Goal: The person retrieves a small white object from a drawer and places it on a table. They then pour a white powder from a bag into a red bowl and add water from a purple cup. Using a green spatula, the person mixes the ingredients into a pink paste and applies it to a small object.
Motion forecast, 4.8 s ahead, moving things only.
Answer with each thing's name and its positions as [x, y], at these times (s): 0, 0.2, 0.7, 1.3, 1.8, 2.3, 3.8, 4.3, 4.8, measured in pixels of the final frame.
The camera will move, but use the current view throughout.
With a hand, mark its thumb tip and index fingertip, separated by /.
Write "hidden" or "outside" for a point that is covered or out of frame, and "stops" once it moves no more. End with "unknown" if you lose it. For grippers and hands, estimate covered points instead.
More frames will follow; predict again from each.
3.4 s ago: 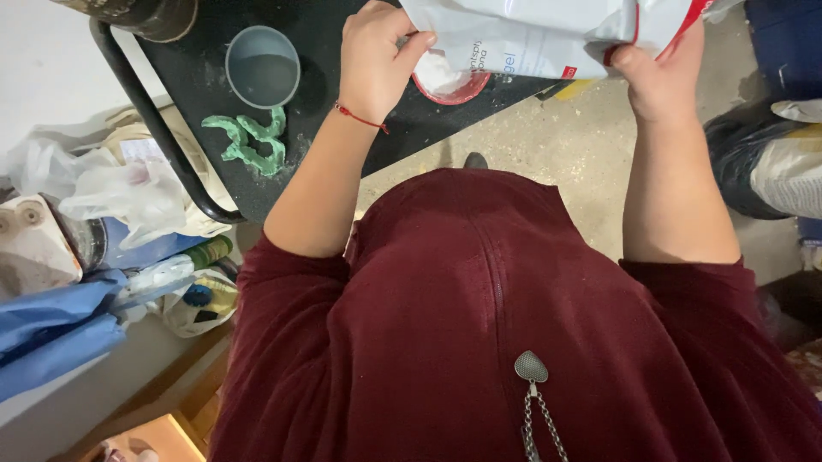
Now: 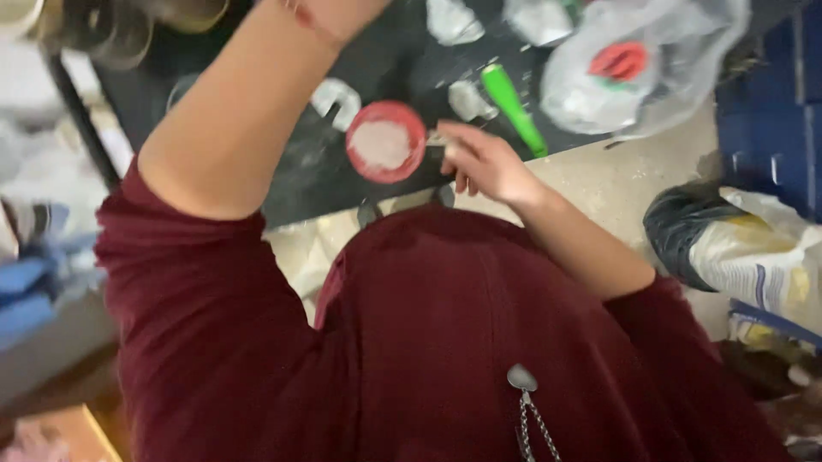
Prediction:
red mixing bowl: [385, 141] [389, 138] [305, 159] [281, 157] [273, 177] [264, 146] [307, 159] [306, 163] [292, 181]
purple cup: hidden hidden hidden hidden outside [314, 43] [366, 147] [366, 104] hidden
right hand: [452, 149]/[441, 131] [421, 137]/[411, 119] [347, 148]/[338, 120] [370, 92]/[375, 62] [305, 10]/outside [337, 98]/[366, 66] [389, 205]/[421, 188] [395, 152]/[423, 132] unknown

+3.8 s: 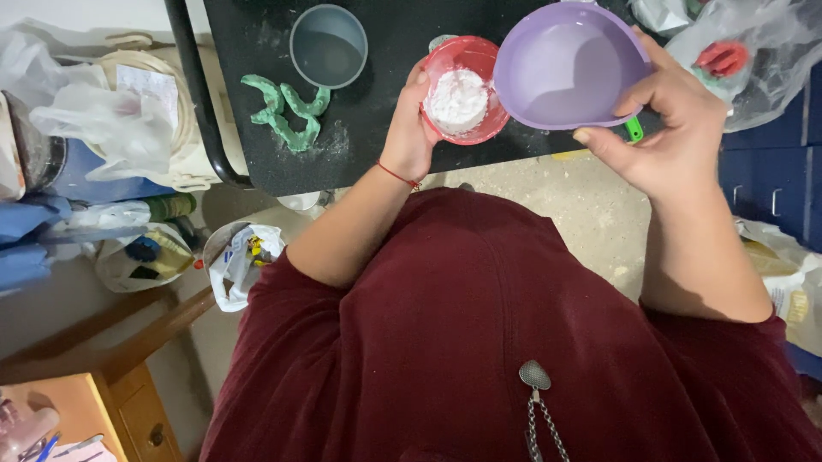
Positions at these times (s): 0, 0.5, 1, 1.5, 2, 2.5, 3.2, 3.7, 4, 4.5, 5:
red mixing bowl: [464, 90] [454, 96] [410, 125] [420, 116] [485, 87] [488, 80] [480, 98] [484, 97] [482, 100] [472, 96] [459, 76]
purple cup: [570, 65] [554, 33] hidden hidden hidden hidden hidden hidden hidden hidden hidden
green spatula: [633, 128] [633, 128] [633, 128] [633, 128] [631, 84] [501, 108] [481, 116] [505, 89] [496, 85] [485, 119] [489, 99]
left hand: [426, 76]/[447, 59] [412, 83]/[437, 71] [359, 115]/[386, 99] [377, 107]/[406, 94] [448, 84]/[474, 57] [449, 57]/[488, 48] [446, 66]/[489, 70] [443, 60]/[489, 67] [443, 59]/[489, 66] [438, 55]/[478, 69] [418, 61]/[443, 44]
right hand: [579, 129]/[621, 112] [574, 85]/[606, 68] unknown

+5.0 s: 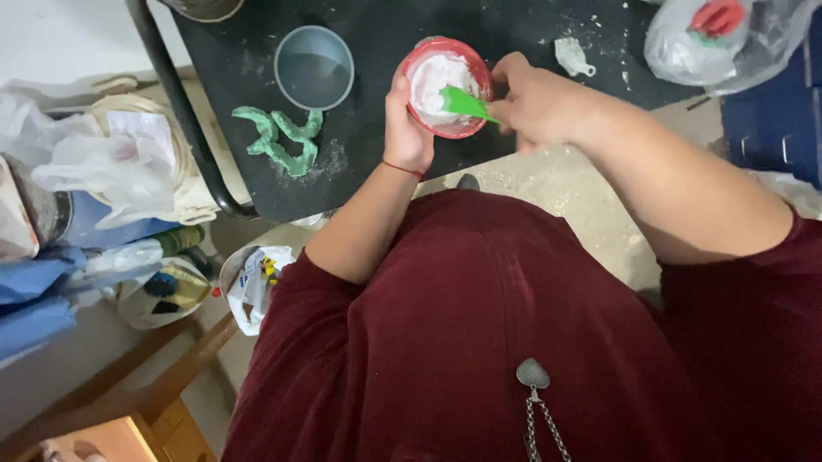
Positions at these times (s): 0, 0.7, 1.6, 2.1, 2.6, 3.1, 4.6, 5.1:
red mixing bowl: [444, 87] [388, 98] [443, 99] [443, 102] [441, 100] [402, 126] [469, 87] [465, 83]
purple cup: hidden outside [529, 40] [526, 46] [525, 34] outside hidden hidden
green spatula: [478, 108] [439, 108] [489, 128] [488, 130] [485, 129] [449, 146] [509, 115] [502, 118]
left hand: [401, 79]/[424, 57] [342, 94]/[363, 68] [400, 75]/[439, 57] [402, 78]/[440, 60] [393, 78]/[438, 60] [356, 114]/[382, 92] [443, 71]/[455, 41] [433, 57]/[457, 32]
right hand: [490, 106]/[496, 85] outside [543, 98]/[578, 85] [541, 104]/[579, 88] [547, 90]/[582, 77] outside [511, 121]/[552, 128] [511, 115]/[542, 134]

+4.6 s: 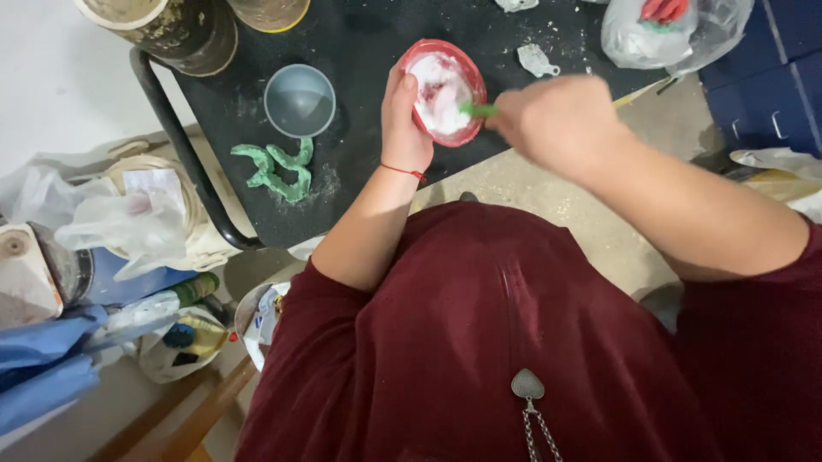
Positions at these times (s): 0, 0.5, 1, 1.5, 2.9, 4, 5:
red mixing bowl: [442, 92] [437, 89] [434, 87] [420, 83] [374, 102] [420, 93] [415, 98]
purple cup: hidden hidden hidden hidden outside [497, 43] [487, 30]
green spatula: [482, 110] [476, 114] [466, 112] [456, 113] [424, 125] [469, 124] [461, 127]
left hand: [415, 80]/[423, 54] [405, 69]/[425, 46] [403, 67]/[412, 44] [390, 66]/[399, 40] [324, 102]/[353, 79] [378, 83]/[405, 59] [369, 89]/[397, 67]
right hand: [486, 118]/[525, 119] [485, 112]/[517, 125] [476, 111]/[501, 118] [458, 116]/[476, 106] outside [513, 96]/[545, 77] [512, 80]/[541, 65]

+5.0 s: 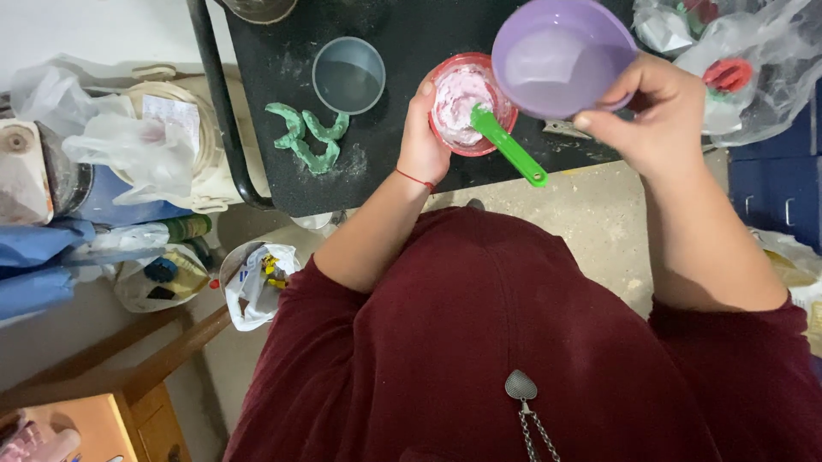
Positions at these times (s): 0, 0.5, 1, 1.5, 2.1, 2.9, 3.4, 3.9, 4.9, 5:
red mixing bowl: [471, 104] [432, 131] [417, 111] [491, 102] [514, 129] [511, 154] [537, 137] [539, 137] [530, 112] [536, 125]
purple cup: [564, 56] outside hidden hidden hidden hidden hidden hidden hidden hidden
green spatula: [509, 145] [471, 165] [459, 143] [497, 122] [526, 94] [530, 119] [536, 169] [530, 197] [549, 126] [562, 94]
left hand: [429, 83]/[461, 68] [389, 114]/[414, 97] [358, 100]/[391, 79] [455, 84]/[481, 47] [483, 95]/[519, 70] [486, 133]/[514, 106] [502, 137]/[515, 93] [525, 126]/[523, 85] [530, 101]/[529, 68] [540, 102]/[540, 78]
right hand: [574, 113]/[607, 106] [460, 9]/[480, 8] unknown

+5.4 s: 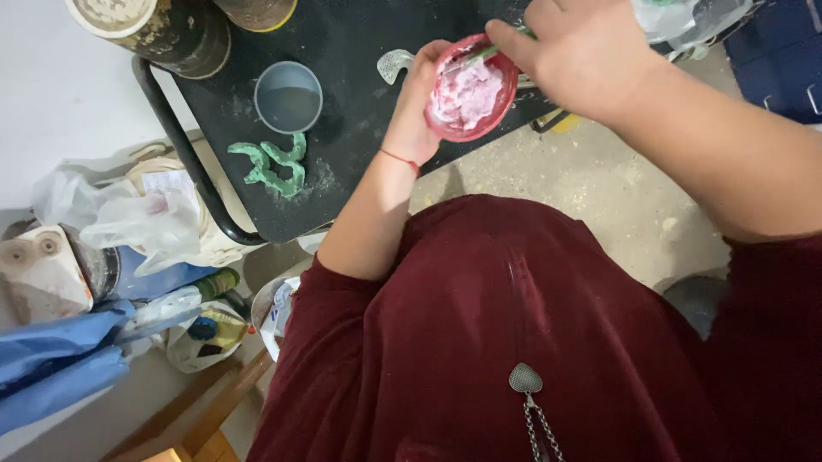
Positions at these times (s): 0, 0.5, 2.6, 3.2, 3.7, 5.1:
red mixing bowl: [471, 87] [447, 78] [465, 76] [443, 68] [426, 71] [344, 94]
green spatula: [488, 51] [461, 122] hidden [482, 69] [453, 138] [393, 124]
left hand: [449, 72]/[457, 50] [409, 99]/[410, 53] [448, 73]/[431, 52] [411, 68]/[399, 41] [394, 76]/[387, 25] [292, 88]/[322, 65]
right hand: [525, 37]/[503, 21] [465, 126]/[462, 144] unknown

